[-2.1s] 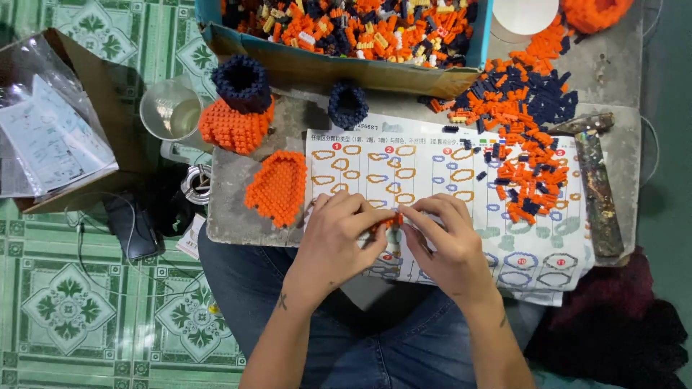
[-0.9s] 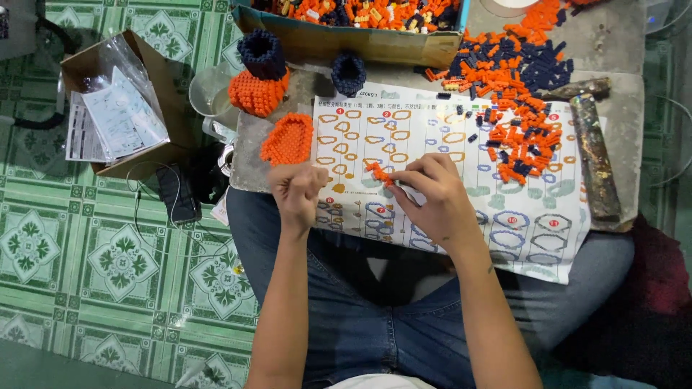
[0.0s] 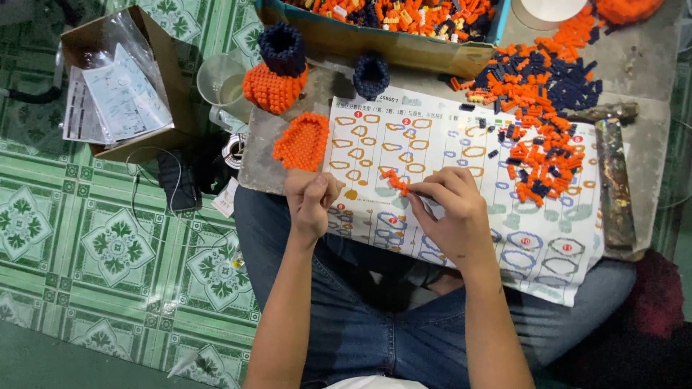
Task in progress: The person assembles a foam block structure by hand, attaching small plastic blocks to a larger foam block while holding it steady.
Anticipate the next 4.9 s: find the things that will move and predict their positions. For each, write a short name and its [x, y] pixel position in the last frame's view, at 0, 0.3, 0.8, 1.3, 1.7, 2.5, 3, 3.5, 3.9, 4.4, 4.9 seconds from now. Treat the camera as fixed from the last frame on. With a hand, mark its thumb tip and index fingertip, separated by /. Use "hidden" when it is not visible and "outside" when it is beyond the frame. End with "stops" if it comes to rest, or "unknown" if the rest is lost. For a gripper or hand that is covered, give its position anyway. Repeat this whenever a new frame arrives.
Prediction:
orange block strip assembly: [396, 182] [398, 184] [398, 190] [400, 194] [399, 192] [396, 176] [401, 187] [403, 186] [402, 189] [409, 185] [410, 190]
small orange block: hidden hidden hidden hidden hidden hidden hidden hidden [565, 166] [478, 189] [434, 191]
left hand: [322, 168]/[320, 211] [335, 170]/[322, 211] [366, 213]/[358, 218] [366, 206]/[357, 212] [385, 195]/[383, 191] [387, 185]/[390, 173] [391, 196]/[398, 184] [390, 195]/[399, 182] [389, 199]/[399, 185] [394, 197]/[401, 188] [401, 198]/[406, 186]
right hand: [410, 194]/[412, 186] [408, 200]/[412, 187] [411, 210]/[414, 194] [409, 212]/[417, 194] [412, 210]/[417, 194] [416, 208]/[421, 189] [570, 195]/[571, 172] [573, 184]/[577, 169] [566, 172]/[573, 162] [486, 205]/[480, 183] [437, 201]/[439, 184]

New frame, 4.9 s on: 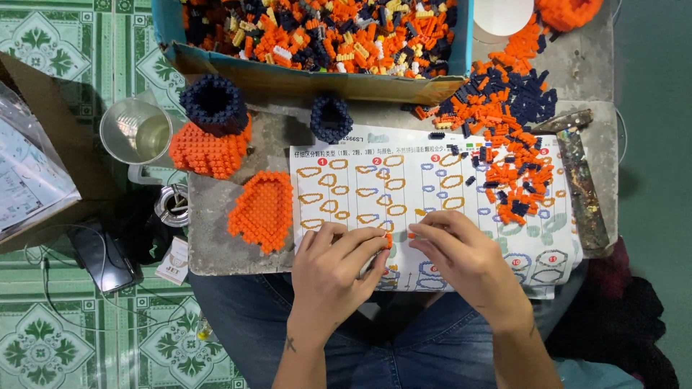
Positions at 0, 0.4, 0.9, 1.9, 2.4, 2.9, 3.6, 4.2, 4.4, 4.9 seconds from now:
orange block strip assembly: [387, 241] [385, 240] [386, 240] [388, 241] [386, 238] [379, 237] [379, 232] [371, 236] stops
small orange block: [411, 234] [402, 234] [390, 234] hidden hidden hidden hidden hidden hidden hidden
left hand: [379, 251]/[382, 239] [377, 248]/[381, 233] [379, 247]/[380, 233] [381, 248]/[380, 232] [382, 250]/[380, 231] [381, 245]/[378, 228] [373, 254]/[373, 244] [356, 244]/[355, 230] stops
right hand: [415, 245]/[414, 228] [407, 246]/[405, 233] [399, 243]/[397, 230] [405, 251]/[395, 234] [397, 236]/[396, 230] [400, 252]/[396, 238] [390, 258]/[387, 229] [391, 254]/[379, 232] [388, 254]/[379, 231] [417, 252]/[411, 231]

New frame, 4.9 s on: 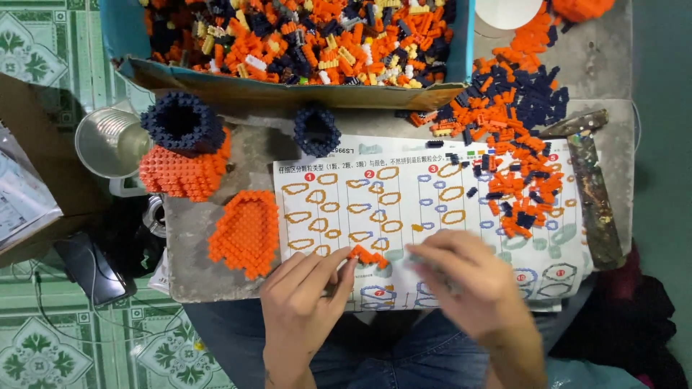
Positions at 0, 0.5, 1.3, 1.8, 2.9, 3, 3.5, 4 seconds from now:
orange block strip assembly: [368, 257] [361, 274] [351, 269] stops
small orange block: hidden [504, 170] [412, 243] [361, 249] [357, 248] [357, 248] hidden hidden
right hand: [414, 271]/[407, 249] [518, 178]/[513, 163] [422, 250]/[416, 240] [376, 265]/[371, 252] [372, 268]/[364, 254] [369, 264]/[364, 256] [369, 270]/[362, 256] [373, 277]/[363, 258]

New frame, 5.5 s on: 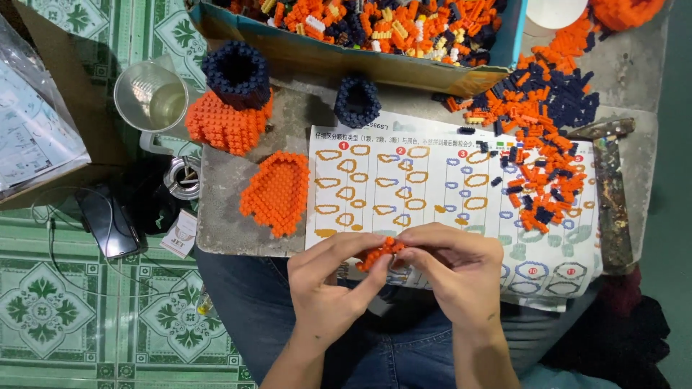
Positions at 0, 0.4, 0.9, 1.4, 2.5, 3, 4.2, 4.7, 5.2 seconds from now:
orange block strip assembly: [381, 254] [385, 258] [386, 259] [389, 261] [371, 226] [371, 227] [373, 226] [376, 230] [375, 235]
left hand: [387, 264]/[381, 238] [394, 269]/[387, 245] [396, 271]/[387, 249] [398, 273]/[392, 249] [363, 236]/[363, 222] [361, 237]/[361, 222] [356, 235]/[354, 217] stops
right hand: [404, 254]/[407, 240] [404, 256]/[406, 243] [402, 260]/[409, 244] [404, 258]/[410, 248] [382, 250]/[378, 234] [380, 248]/[380, 233] [426, 241]/[426, 227] [543, 200]/[545, 183] [529, 205]/[535, 189]

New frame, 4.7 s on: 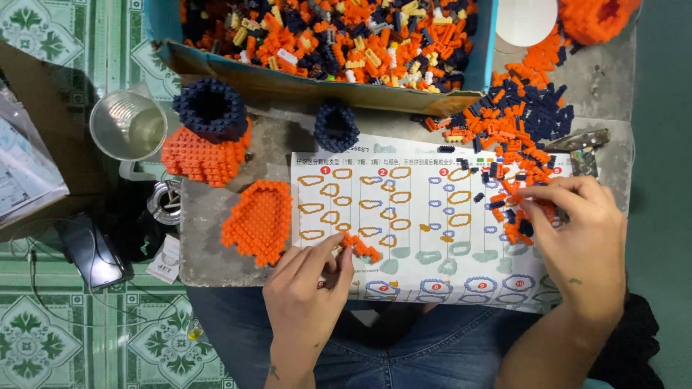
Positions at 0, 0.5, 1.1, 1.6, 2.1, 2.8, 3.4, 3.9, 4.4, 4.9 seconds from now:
orange block strip assembly: [360, 246] [359, 251] [356, 258] [355, 252] [361, 251] [365, 250] [357, 259] [350, 267] [369, 269] [371, 265]
small orange block: [516, 199] [508, 204] hidden hidden [366, 244] [370, 244] [374, 243] [379, 243] [376, 258] [376, 259]
left hand: [346, 253]/[342, 234] [344, 255]/[341, 234] [344, 255]/[346, 236] [357, 260]/[353, 239] [359, 265]/[360, 240] [359, 265]/[361, 239] [362, 263]/[362, 237] [356, 268]/[356, 247] [371, 281]/[361, 258] [372, 282]/[363, 260]
right hand: [527, 206]/[528, 189] [513, 213]/[518, 196] [398, 244]/[394, 231] [401, 250]/[387, 236] [385, 254]/[377, 242] [387, 261]/[375, 243] [393, 264]/[372, 239] [391, 252]/[376, 236] [383, 266]/[381, 250] [380, 267]/[381, 252]

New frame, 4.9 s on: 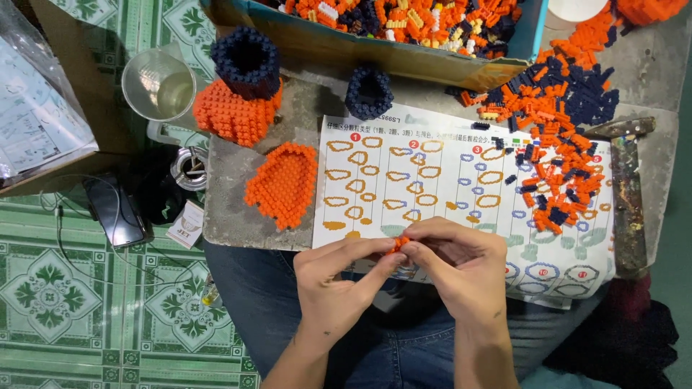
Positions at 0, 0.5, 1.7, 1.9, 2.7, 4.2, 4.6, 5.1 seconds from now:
orange block strip assembly: [399, 246] [397, 239] [389, 227] [388, 227] [388, 228] stops
left hand: [400, 263]/[394, 239] [387, 248]/[386, 225] [376, 237]/[374, 216] [374, 236]/[372, 217] [376, 236]/[376, 208] [378, 242]/[377, 215] stops
right hand: [407, 249]/[409, 235] [396, 239]/[392, 218] [420, 234]/[406, 210] [561, 180]/[567, 174] [480, 208]/[481, 195] [399, 228]/[385, 207] [402, 228]/[390, 209] [493, 223]/[488, 209]

